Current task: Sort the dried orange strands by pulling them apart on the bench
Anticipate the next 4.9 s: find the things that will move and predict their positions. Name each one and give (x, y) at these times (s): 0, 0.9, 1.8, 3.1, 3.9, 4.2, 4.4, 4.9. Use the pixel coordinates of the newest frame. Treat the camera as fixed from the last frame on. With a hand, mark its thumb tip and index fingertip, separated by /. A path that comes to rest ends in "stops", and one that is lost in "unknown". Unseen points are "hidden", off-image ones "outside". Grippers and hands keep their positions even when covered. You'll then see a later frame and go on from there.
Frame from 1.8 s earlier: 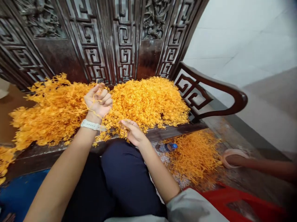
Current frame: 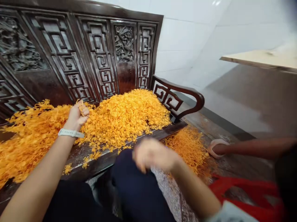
branched dried orange sprig: (82, 109) (118, 125) (103, 129) (90, 129) (98, 112) (99, 98) (97, 93) (72, 96)
left hand: (84, 105)/(79, 110) (114, 123)/(111, 117) (104, 132)/(103, 132) (106, 128)/(107, 128) (106, 108)/(103, 111) (108, 97)/(106, 100) (104, 90)/(101, 94) (78, 92)/(80, 99)
right hand: (134, 163)/(137, 165) (116, 122)/(118, 121) (110, 121)/(109, 128) (136, 88)/(137, 94) (124, 98)/(125, 105) (123, 102)/(127, 108) (118, 103)/(119, 110) (117, 130)/(113, 130)

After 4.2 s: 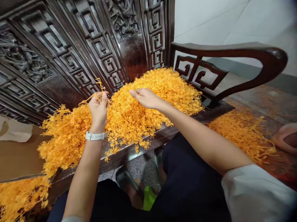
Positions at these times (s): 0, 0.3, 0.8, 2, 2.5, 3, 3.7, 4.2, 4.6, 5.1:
branched dried orange sprig: (97, 94) (92, 89) (73, 97) (241, 132) hidden hidden hidden hidden hidden hidden
branched dried orange sprig: hidden hidden hidden hidden hidden hidden (106, 113) (92, 88) (97, 104) (111, 103)
left hand: (107, 91)/(107, 94) (96, 84)/(99, 88) (77, 92)/(82, 98) (125, 162)/(128, 161) (147, 165)/(150, 151) (143, 159)/(143, 149) (114, 128)/(111, 122) (102, 127)/(100, 123) (85, 116)/(98, 112) (98, 118)/(100, 118)
right hand: (127, 93)/(135, 99) (116, 98)/(121, 104) (117, 134)/(115, 133) (227, 128)/(207, 142) (171, 116)/(166, 118) (103, 123)/(102, 121) (107, 115)/(106, 114) (93, 84)/(99, 83) (94, 106)/(103, 104) (110, 102)/(117, 93)

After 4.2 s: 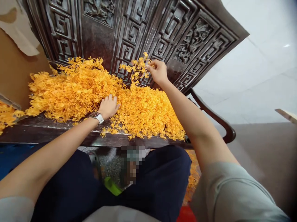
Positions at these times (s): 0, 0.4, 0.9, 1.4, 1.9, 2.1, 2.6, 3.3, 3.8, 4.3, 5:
branched dried orange sprig: (139, 68) (148, 85) (157, 93) (180, 86) (159, 86) (155, 91) (137, 96) (147, 98) (121, 75) (143, 98) (137, 94)
left hand: (121, 104)/(117, 99) (131, 86)/(134, 90) (142, 96)/(137, 97) unknown
right hand: (144, 66)/(147, 69) (148, 85)/(150, 89) (163, 93)/(163, 90) (173, 89)/(177, 87) (167, 86)/(158, 92) (166, 85)/(156, 95) (175, 87)/(173, 90) (150, 99)/(152, 105) (171, 90)/(173, 91) (145, 102)/(145, 103) (154, 95)/(155, 87)

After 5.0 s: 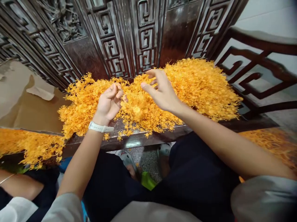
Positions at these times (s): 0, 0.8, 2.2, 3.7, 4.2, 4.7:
branched dried orange sprig: (123, 95) (131, 94) (147, 90) (143, 96) (123, 100) (139, 98)
left hand: (117, 84)/(119, 89) (133, 85)/(130, 95) (150, 88)/(140, 100) (146, 96)/(136, 107) (128, 97)/(117, 110) (142, 103)/(136, 116)
right hand: (143, 85)/(144, 74) (155, 72)/(161, 84) (169, 48)/(172, 59) (170, 47)/(165, 61) (187, 54)/(182, 63) (141, 69)/(136, 86)

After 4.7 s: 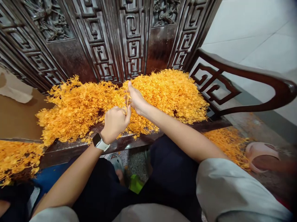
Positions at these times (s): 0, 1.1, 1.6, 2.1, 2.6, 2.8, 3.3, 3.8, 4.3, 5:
branched dried orange sprig: (127, 102) (116, 83) (114, 87) (104, 88) (102, 88) (100, 87) (108, 84) (84, 82) (103, 86) (125, 97)
left hand: (130, 107)/(124, 119) (121, 91)/(120, 100) (117, 88)/(117, 94) (107, 89)/(107, 93) unknown
right hand: (129, 76)/(124, 91) (127, 84)/(126, 94) (126, 82)/(130, 91) (113, 94)/(113, 100) (112, 98)/(108, 93) (130, 81)/(130, 81) (123, 83)/(126, 95) (130, 89)/(132, 101) (152, 64)/(142, 81) (136, 71)/(132, 85)

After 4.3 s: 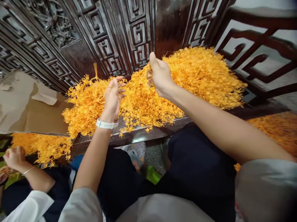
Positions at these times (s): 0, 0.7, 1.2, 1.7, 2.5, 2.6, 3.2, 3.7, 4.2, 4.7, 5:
branched dried orange sprig: (108, 81) (130, 90) (130, 93) (132, 87) (134, 98) (135, 98) (128, 94) (124, 89) (113, 96) (113, 85) (125, 89)
left hand: (120, 78)/(122, 81) (135, 85)/(136, 89) (137, 87)/(139, 88) (136, 86)/(134, 89) (138, 102)/(134, 100) (139, 103)/(135, 100) (135, 89)/(132, 89) (131, 87)/(123, 87) (122, 90)/(115, 90) (114, 85)/(112, 84) (127, 88)/(127, 86)
right hand: (156, 46)/(148, 69) (137, 58)/(137, 76) (135, 63)/(137, 76) (134, 62)/(140, 79) (132, 73)/(146, 82) (131, 76)/(146, 83) (155, 70)/(155, 62) (125, 90)/(126, 85) (113, 110)/(120, 114) (127, 85)/(130, 84) (126, 91)/(130, 96)

